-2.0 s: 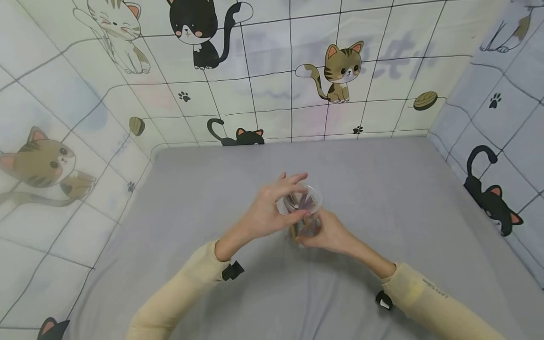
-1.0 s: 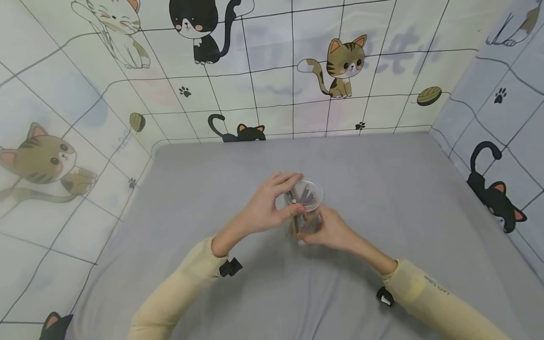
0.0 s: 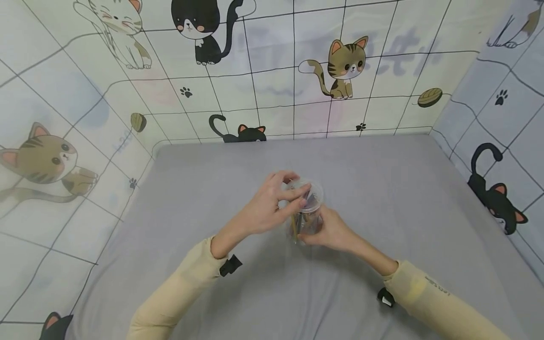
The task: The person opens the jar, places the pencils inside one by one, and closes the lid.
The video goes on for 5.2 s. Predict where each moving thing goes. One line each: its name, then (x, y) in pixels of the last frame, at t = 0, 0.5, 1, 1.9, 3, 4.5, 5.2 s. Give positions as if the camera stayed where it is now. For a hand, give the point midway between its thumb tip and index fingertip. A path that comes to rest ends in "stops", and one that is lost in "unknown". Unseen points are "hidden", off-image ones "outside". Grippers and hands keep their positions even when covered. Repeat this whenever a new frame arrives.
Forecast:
left hand: (310, 195) (309, 196) (312, 200) (311, 202) (308, 207) (309, 193) (315, 194)

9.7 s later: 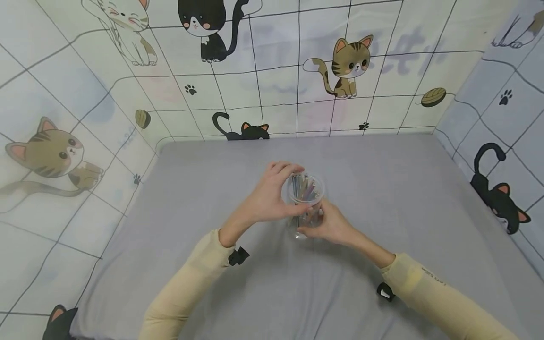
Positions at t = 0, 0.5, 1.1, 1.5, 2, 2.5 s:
left hand: (310, 189) (309, 189) (316, 187) (314, 190) (315, 190) (303, 178)

